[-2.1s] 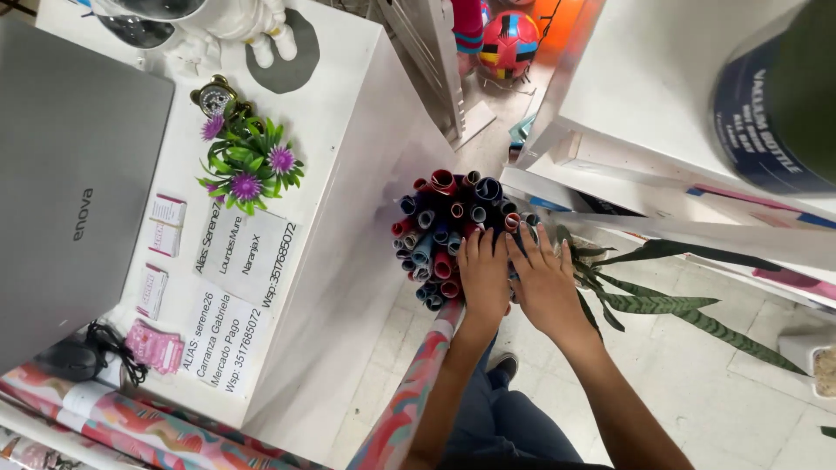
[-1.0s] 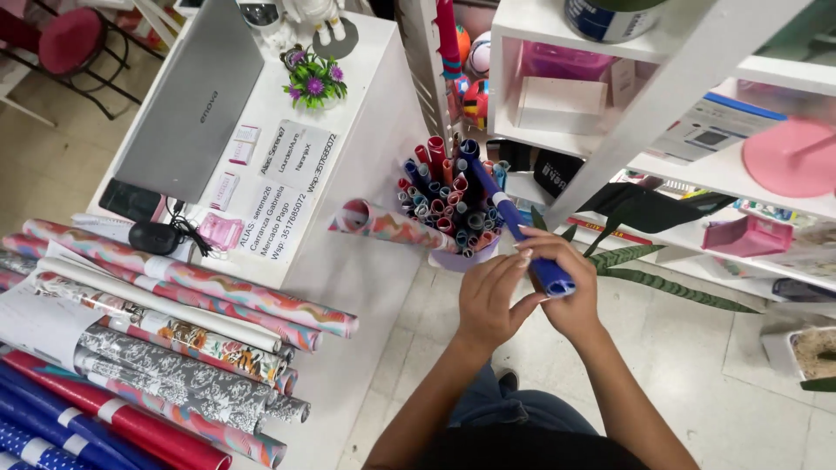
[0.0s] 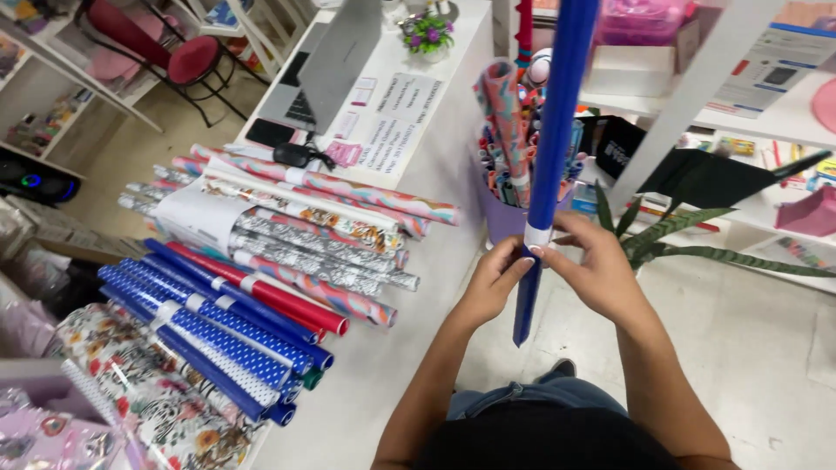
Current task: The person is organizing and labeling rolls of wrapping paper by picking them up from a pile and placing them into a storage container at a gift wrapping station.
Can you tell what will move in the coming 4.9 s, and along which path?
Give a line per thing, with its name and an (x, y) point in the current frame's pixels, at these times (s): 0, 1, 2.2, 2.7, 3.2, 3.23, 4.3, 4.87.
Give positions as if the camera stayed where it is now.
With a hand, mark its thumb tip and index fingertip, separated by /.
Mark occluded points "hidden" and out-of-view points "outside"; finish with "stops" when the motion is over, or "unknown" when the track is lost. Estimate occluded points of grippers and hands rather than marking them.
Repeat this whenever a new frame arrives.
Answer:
solid blue wrapping paper roll: (546, 196) (207, 333) (227, 294) stops
lilac cartoon wrapping paper roll: hidden hidden hidden hidden hidden hidden (554, 144) (598, 117)
left hand: (532, 257)/(542, 240) (227, 358)/(186, 357) (328, 349)/(325, 324) (481, 285)/(478, 247) (609, 240)/(616, 204) (610, 235)/(616, 201) (556, 153)/(556, 154) (612, 129)/(615, 112)
right hand: (535, 248)/(535, 212) (285, 404)/(267, 366) (331, 335)/(307, 305) (484, 281)/(484, 238) (607, 240)/(616, 193) (608, 236)/(618, 188) (568, 161)/(561, 145) (600, 139)/(602, 135)

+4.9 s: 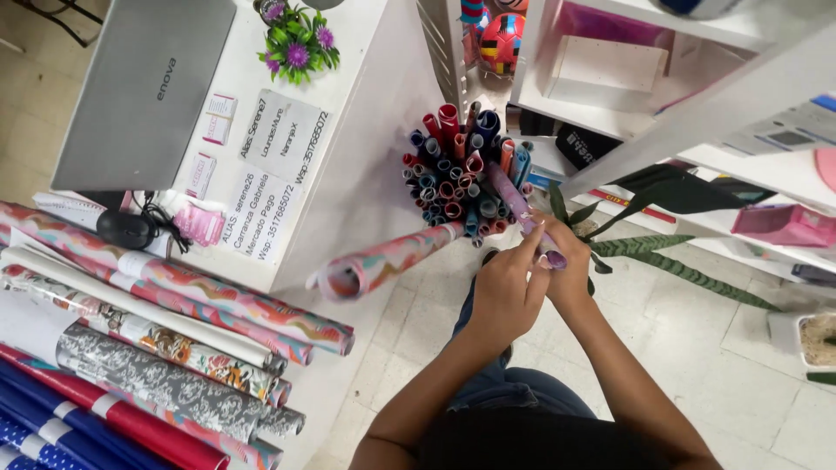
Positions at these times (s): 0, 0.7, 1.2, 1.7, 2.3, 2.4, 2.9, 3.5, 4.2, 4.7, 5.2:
lilac cartoon wrapping paper roll: (525, 215) (452, 368) (374, 381) (243, 406) (253, 409) (277, 400) (211, 411) outside outside outside outside
left hand: (535, 263)/(543, 228) (478, 420)/(475, 396) outside/(395, 447) outside outside outside outside outside outside outside outside
right hand: (528, 239)/(534, 223) outside outside outside outside outside outside outside outside outside outside

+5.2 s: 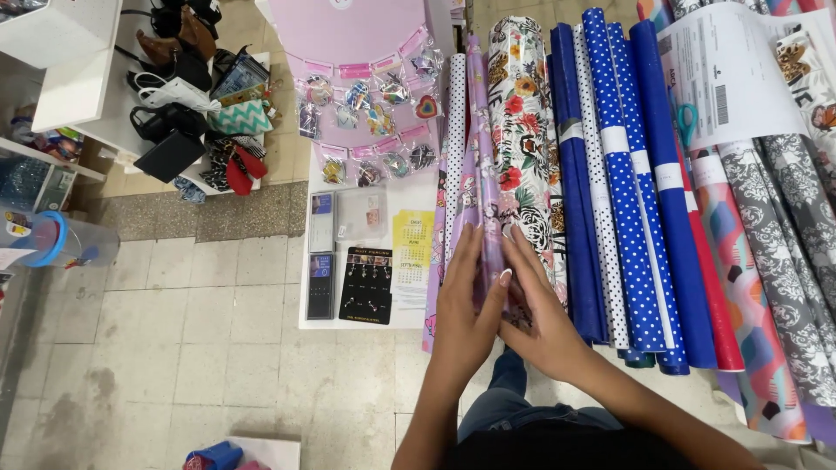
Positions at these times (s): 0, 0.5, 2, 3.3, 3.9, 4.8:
left hand: (505, 273)/(478, 221) (509, 281)/(498, 244) outside outside outside outside
right hand: (492, 318)/(500, 237) (511, 311)/(503, 257) outside outside outside outside

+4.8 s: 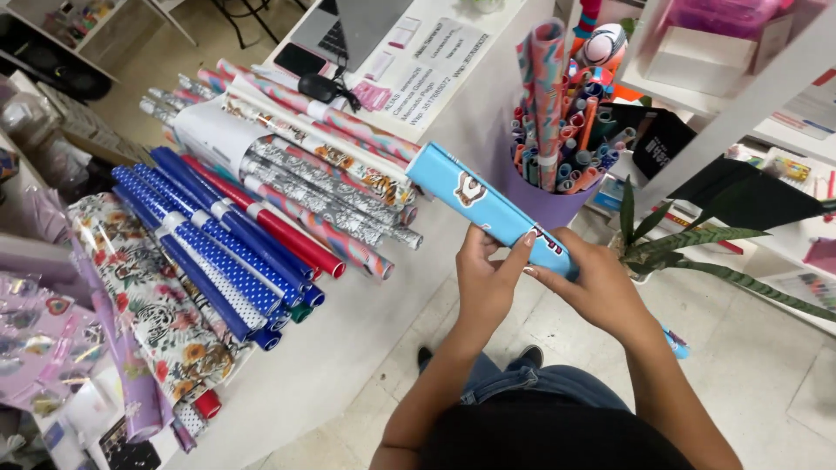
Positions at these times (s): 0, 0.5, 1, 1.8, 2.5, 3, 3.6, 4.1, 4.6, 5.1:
light blue Messi wrapping paper: (529, 238) (386, 271) (313, 298) (297, 347) (269, 306) (249, 290) (259, 285) (286, 266) (276, 274) (277, 269)
left hand: (534, 240)/(513, 224) (358, 267)/(353, 244) (291, 296)/(281, 263) (282, 355)/(253, 316) (240, 300)/(242, 271) (240, 318)/(237, 279) (254, 301)/(256, 285) (269, 304)/(279, 297) (230, 323)/(239, 299) (226, 306)/(235, 310)
right hand: (530, 273)/(536, 243) (400, 284)/(400, 258) (319, 302)/(313, 284) (328, 319)/(327, 301) (287, 324)/(290, 298) (278, 320)/(271, 288) (312, 309)/(304, 311) (343, 300)/(335, 315) (356, 294)/(349, 309) (345, 281)/(356, 313)

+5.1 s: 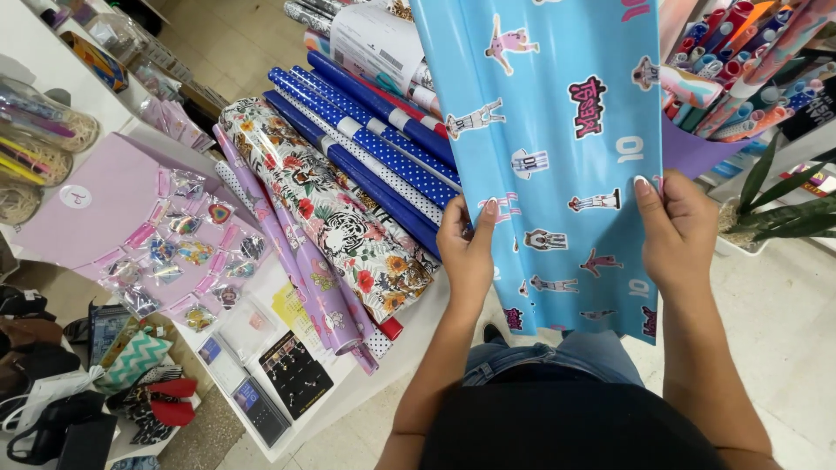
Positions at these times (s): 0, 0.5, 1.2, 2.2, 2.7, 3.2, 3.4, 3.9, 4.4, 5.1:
light blue Messi wrapping paper: (555, 163) (571, 168) (594, 159) (422, 158) (399, 152) (426, 142) (442, 142) (428, 100) (407, 67) (405, 78)
left hand: (490, 204)/(487, 213) (511, 210)/(506, 185) (502, 199)/(504, 190) (431, 197)/(398, 189) (406, 207)/(357, 200) (428, 187)/(406, 150) (411, 158)/(408, 151) (372, 106)/(370, 107) (343, 89)/(346, 108) (347, 100)/(340, 110)
right hand: (642, 180)/(655, 217) (622, 196)/(619, 215) (697, 169)/(702, 205) (454, 247)/(456, 163) (470, 202)/(438, 177) (473, 147)/(463, 145) (488, 141)/(475, 139) (453, 111)/(445, 91) (430, 73)/(460, 23) (443, 134)/(438, 112)

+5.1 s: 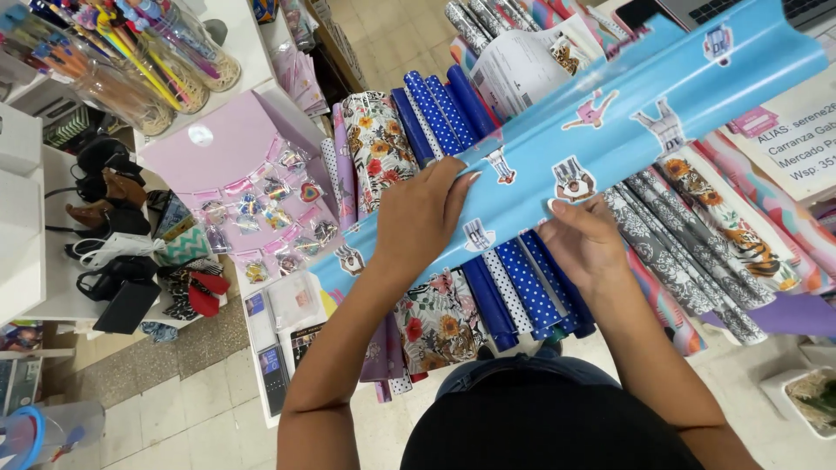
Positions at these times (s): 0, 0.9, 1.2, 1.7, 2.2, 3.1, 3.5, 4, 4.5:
light blue Messi wrapping paper: (542, 163) (488, 119) (505, 199) (517, 194) (509, 194) (513, 194) (519, 208) (535, 224) (548, 228)
left hand: (477, 179)/(465, 180) (526, 198)/(531, 181) (513, 251)/(524, 250) (484, 252)/(492, 243) (490, 243)/(491, 241) (470, 226)/(470, 221) (483, 220)/(479, 227) (501, 223)/(493, 230) (489, 214)/(488, 226)
right hand: (552, 221)/(557, 196) (500, 174)/(491, 117) (518, 236)/(487, 222) (538, 248)/(527, 225) (544, 215)/(545, 172) (530, 224)/(525, 221) (551, 245)/(542, 238) (549, 241)/(553, 244) (558, 232)/(561, 232)

